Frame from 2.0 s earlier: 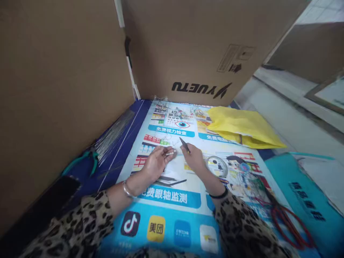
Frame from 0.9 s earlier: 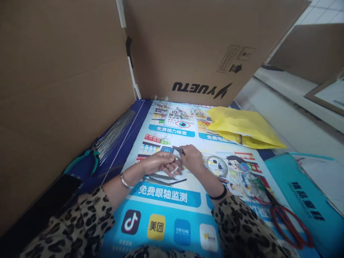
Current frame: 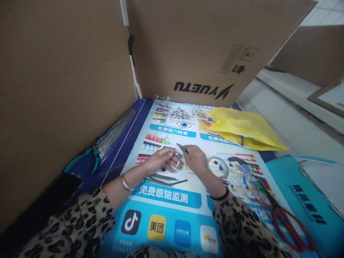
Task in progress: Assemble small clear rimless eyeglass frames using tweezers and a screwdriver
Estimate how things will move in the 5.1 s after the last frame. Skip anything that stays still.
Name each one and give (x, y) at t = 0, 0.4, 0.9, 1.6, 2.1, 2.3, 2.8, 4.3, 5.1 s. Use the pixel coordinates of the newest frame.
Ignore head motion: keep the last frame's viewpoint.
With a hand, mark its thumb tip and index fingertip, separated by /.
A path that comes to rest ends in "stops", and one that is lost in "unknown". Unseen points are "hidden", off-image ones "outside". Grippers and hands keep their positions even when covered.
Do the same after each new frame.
small clear beaded wire frame: (177, 161) (176, 163) (176, 163) (174, 157) (175, 159) (176, 159) (175, 159) (163, 144) (176, 159)
left hand: (175, 153)/(176, 155) (175, 154)/(175, 158) (175, 154)/(174, 159) (171, 148)/(170, 153) (173, 151)/(173, 158) (173, 151)/(173, 158) (174, 152)/(174, 159) (162, 142)/(161, 136) (177, 158)/(177, 159)

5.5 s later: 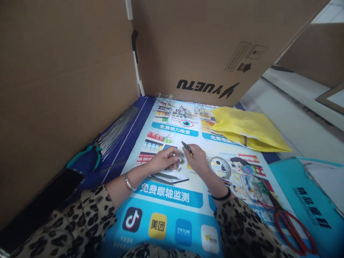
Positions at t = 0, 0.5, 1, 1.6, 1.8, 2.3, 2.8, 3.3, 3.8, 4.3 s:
small dark needle-nose pliers: (188, 148) (185, 150) (184, 151) (183, 153) (183, 153) (183, 153) (183, 153) (184, 152) (178, 150) (177, 150)
right hand: (185, 149)/(184, 149) (184, 153)/(181, 150) stops

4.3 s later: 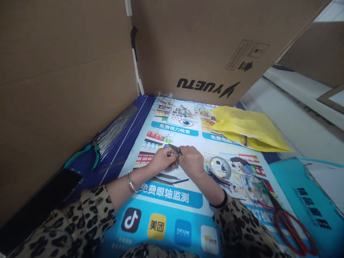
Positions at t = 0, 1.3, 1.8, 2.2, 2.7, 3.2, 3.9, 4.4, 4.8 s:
small dark needle-nose pliers: (177, 150) (184, 150) (183, 153) (182, 153) (182, 153) (184, 151) (180, 153) (182, 152) (184, 151)
left hand: (179, 156)/(176, 158) (171, 147)/(167, 155) (171, 148)/(167, 155) (171, 147)/(168, 155) (171, 149)/(169, 155) (170, 145)/(172, 149) (169, 145)/(171, 148) (174, 147)/(171, 153) (173, 150)/(174, 155)

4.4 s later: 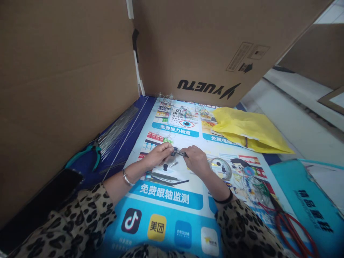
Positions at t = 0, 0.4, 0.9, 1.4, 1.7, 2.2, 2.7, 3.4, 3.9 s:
small dark needle-nose pliers: (183, 153) (185, 152) (185, 151) (189, 147) (182, 152) (182, 151) (181, 153) (179, 153) (179, 155)
small clear beaded wire frame: (174, 158) (176, 159) (175, 156) (168, 142) (171, 148) (175, 153) (176, 157) stops
left hand: (174, 148)/(171, 154) (174, 151)/(174, 156) (172, 149)/(172, 152) (166, 141)/(167, 144) (169, 144)/(170, 148) (171, 148)/(173, 150) (172, 151)/(174, 154) (173, 152)/(172, 156) (174, 153)/(171, 157)

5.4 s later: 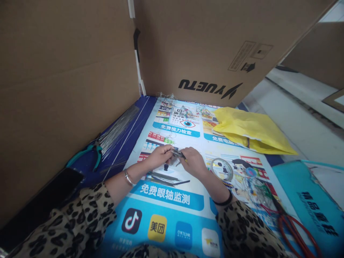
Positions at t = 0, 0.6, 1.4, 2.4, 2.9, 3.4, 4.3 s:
small dark needle-nose pliers: (180, 154) (180, 154) (185, 151) (183, 153) (188, 150) (189, 151) (183, 153)
left hand: (174, 153)/(173, 157) (174, 153)/(173, 156) (173, 149)/(171, 153) (172, 150)/(169, 155) (176, 156)/(172, 161) (177, 157)/(173, 162) (173, 146)/(171, 152)

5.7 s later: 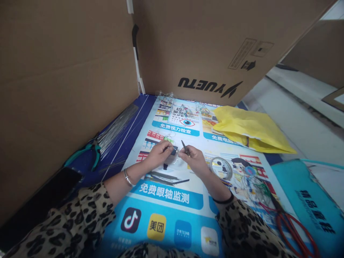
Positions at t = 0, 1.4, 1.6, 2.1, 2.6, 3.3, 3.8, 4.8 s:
small clear beaded wire frame: (175, 154) (174, 157) (175, 158) (175, 157) (174, 156) (173, 154) (178, 157) (177, 162)

